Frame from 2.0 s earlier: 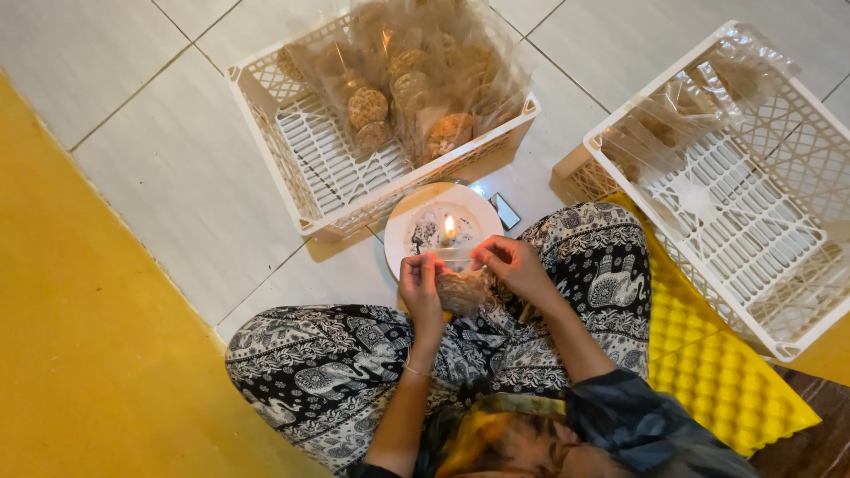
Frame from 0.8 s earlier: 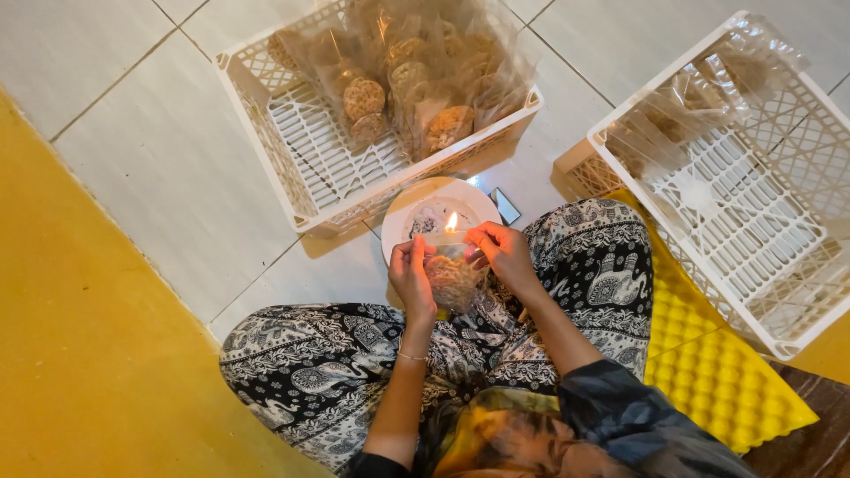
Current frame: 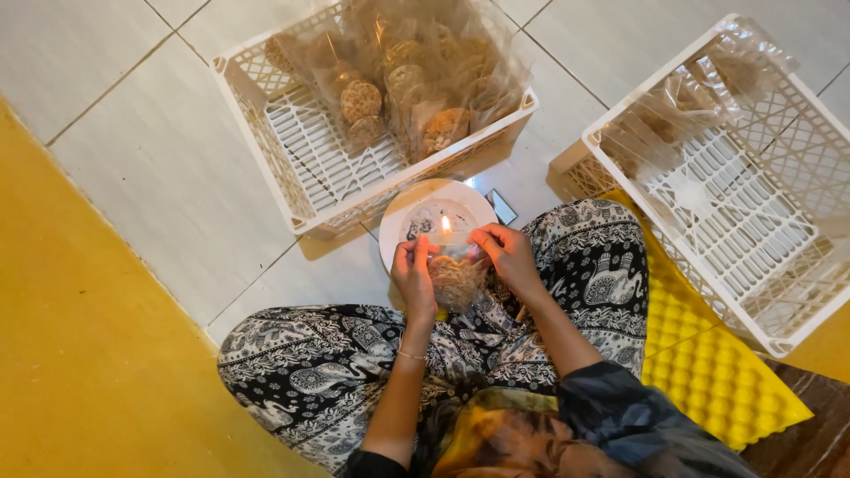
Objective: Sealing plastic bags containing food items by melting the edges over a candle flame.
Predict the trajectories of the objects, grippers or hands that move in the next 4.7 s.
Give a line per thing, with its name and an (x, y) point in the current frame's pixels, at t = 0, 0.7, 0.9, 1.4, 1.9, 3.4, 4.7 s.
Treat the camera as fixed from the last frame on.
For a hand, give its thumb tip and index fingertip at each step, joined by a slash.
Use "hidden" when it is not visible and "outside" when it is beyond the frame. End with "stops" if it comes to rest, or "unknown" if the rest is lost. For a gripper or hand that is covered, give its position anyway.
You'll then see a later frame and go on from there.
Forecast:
clear plastic bag of round crackers: (454, 278) (459, 292) (464, 292) (473, 295) (478, 296) (451, 282) (456, 280)
left hand: (422, 236)/(429, 245) (431, 251)/(436, 262) (439, 253)/(444, 265) (447, 259)/(448, 270) (452, 261)/(453, 269) (421, 247)/(427, 253) (428, 237)/(436, 247)
right hand: (474, 230)/(470, 244) (477, 249)/(474, 261) (468, 262)/(467, 256) (474, 265)/(472, 259) (467, 269)/(467, 260) (467, 245)/(464, 252) (476, 238)/(473, 245)

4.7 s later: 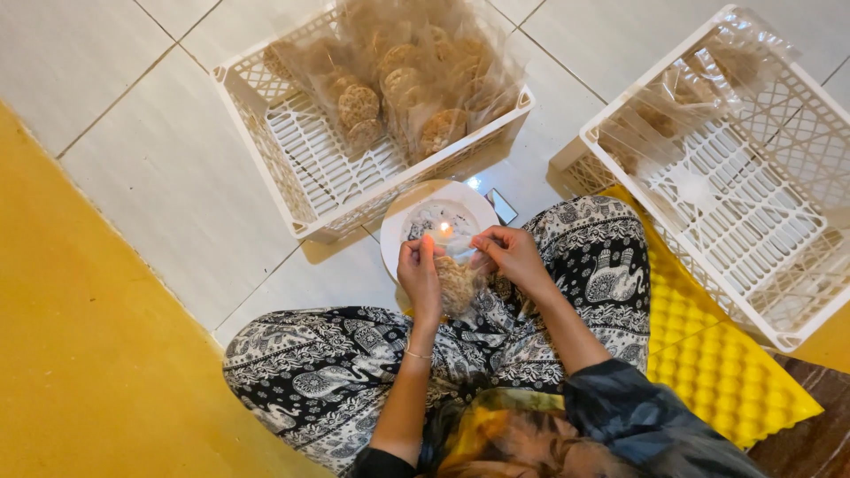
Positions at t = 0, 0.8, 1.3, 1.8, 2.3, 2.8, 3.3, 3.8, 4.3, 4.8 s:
clear plastic bag of round crackers: (456, 280) (457, 284) (491, 295) (564, 283) (582, 281) (589, 289) (584, 299) (583, 298) (574, 291) (562, 277)
left hand: (426, 238)/(435, 248) (428, 241)/(434, 251) (469, 257)/(474, 272) (554, 232)/(551, 245) (580, 231)/(577, 248) (586, 241)/(582, 257) (589, 247)/(584, 256) (584, 244)/(581, 253) (583, 241)/(580, 243) (547, 236)/(545, 237)
right hand: (475, 237)/(472, 245) (472, 238)/(470, 250) (513, 263)/(504, 266) (574, 239)/(569, 240) (596, 241)/(592, 232) (607, 257)/(612, 223) (595, 261)/(591, 252) (595, 247)/(585, 252) (584, 245)/(577, 251) (582, 275)/(566, 268)

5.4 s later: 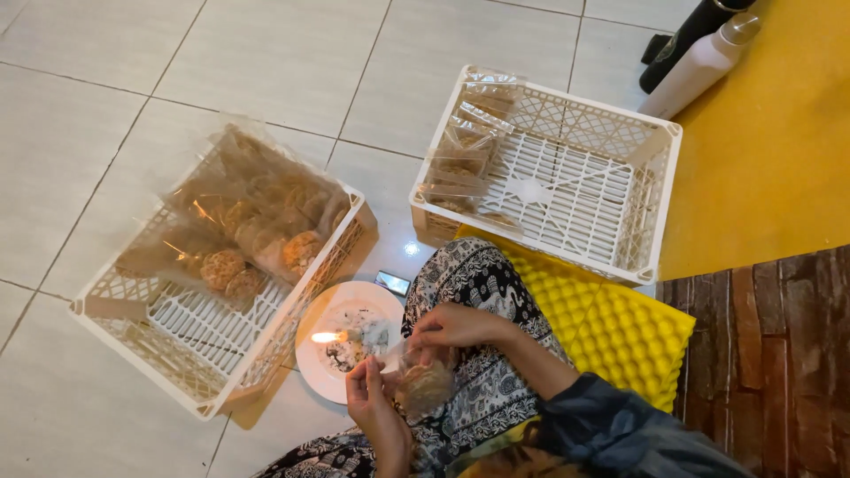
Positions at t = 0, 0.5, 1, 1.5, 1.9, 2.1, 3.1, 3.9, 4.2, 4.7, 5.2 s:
clear plastic bag of round crackers: (421, 381) (416, 388) (420, 392) (422, 392) (424, 395) (425, 393) (437, 384) (432, 392) (405, 402) (370, 400) (373, 387)
left hand: (369, 362)/(375, 364) (357, 375)/(362, 374) (372, 367)/(379, 366) (380, 368)/(381, 366) (379, 372)/(386, 369) (379, 373)/(387, 371) (401, 357)/(404, 354) (392, 365)/(397, 366) (354, 380)/(360, 383) (317, 383)/(323, 385) (325, 360)/(332, 366)
right hand: (410, 346)/(412, 356) (395, 346)/(390, 350) (390, 369)/(389, 368) (391, 368)/(388, 370) (398, 365)/(395, 371) (399, 367)/(396, 372) (413, 349)/(411, 356) (405, 359)/(406, 362) (402, 383)/(388, 380) (363, 349)/(365, 367) (376, 335)/(375, 344)

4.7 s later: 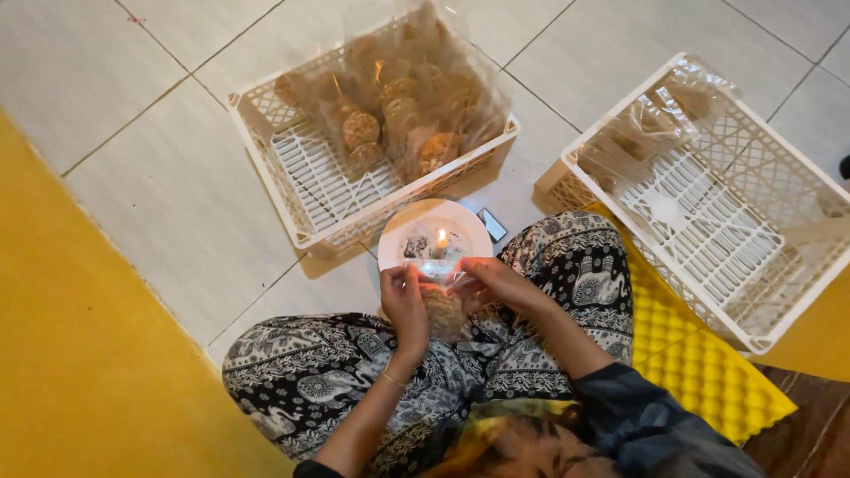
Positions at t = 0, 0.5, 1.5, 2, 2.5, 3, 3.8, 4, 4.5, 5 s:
clear plastic bag of round crackers: (444, 305) (447, 298) (448, 295) (448, 295) (454, 294) (478, 306) (499, 317) (510, 312) (512, 314) (495, 325)
left hand: (408, 266)/(410, 272) (421, 251)/(423, 260) (423, 248)/(426, 256) (424, 246)/(429, 255) (429, 247)/(435, 256) (448, 271)/(451, 281) (482, 268)/(484, 278) (496, 265)/(496, 275) (494, 261)/(496, 275) (469, 277)/(470, 287)
right hand: (460, 260)/(448, 277) (471, 256)/(460, 265) (474, 251)/(465, 268) (474, 250)/(463, 265) (481, 252)/(471, 260) (476, 263)/(474, 266) (492, 272)/(490, 266) (513, 270)/(508, 252) (517, 270)/(508, 248) (496, 286)/(493, 271)

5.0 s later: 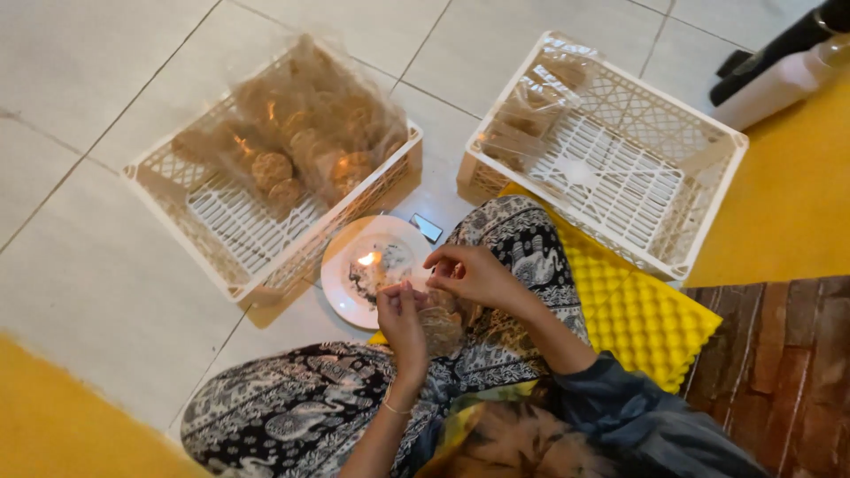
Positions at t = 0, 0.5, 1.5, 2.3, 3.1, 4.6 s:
clear plastic bag of round crackers: (440, 320) (402, 308) (400, 298) (403, 300) (416, 300) (395, 299)
left hand: (404, 281)/(409, 290) (360, 278)/(365, 286) (361, 266)/(367, 275) (362, 268)/(368, 274) (384, 283)/(389, 290) (355, 275)/(362, 282)
right hand: (431, 283)/(424, 269) (392, 273)/(393, 273) (393, 261)/(394, 265) (395, 263)/(396, 266) (402, 280)/(401, 280) (396, 266)/(398, 274)

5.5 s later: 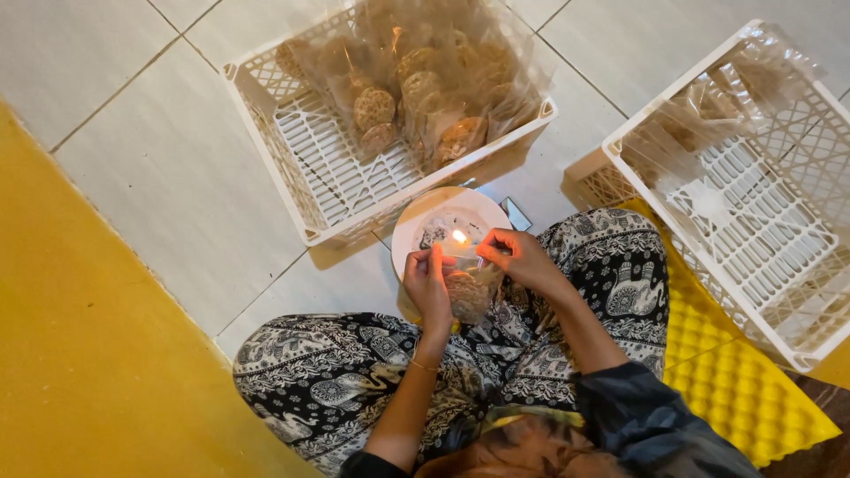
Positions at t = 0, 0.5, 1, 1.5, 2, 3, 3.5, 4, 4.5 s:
clear plastic bag of round crackers: (469, 289) (469, 290) (477, 292) (479, 292) (477, 289) (475, 290) (478, 291) (486, 294) (508, 315)
left hand: (434, 245)/(440, 256) (434, 248)/(440, 258) (448, 251)/(453, 261) (455, 253)/(459, 265) (452, 253)/(457, 264) (449, 251)/(456, 260) (455, 253)/(461, 262) (464, 257)/(467, 266) (489, 285)/(490, 292)
right hand: (481, 253)/(480, 262) (480, 252)/(483, 263) (492, 259)/(494, 270) (483, 264)/(486, 275) (479, 260)/(484, 270) (479, 256)/(484, 266) (484, 258)/(487, 267) (489, 265)/(493, 277) (508, 297)/(501, 295)

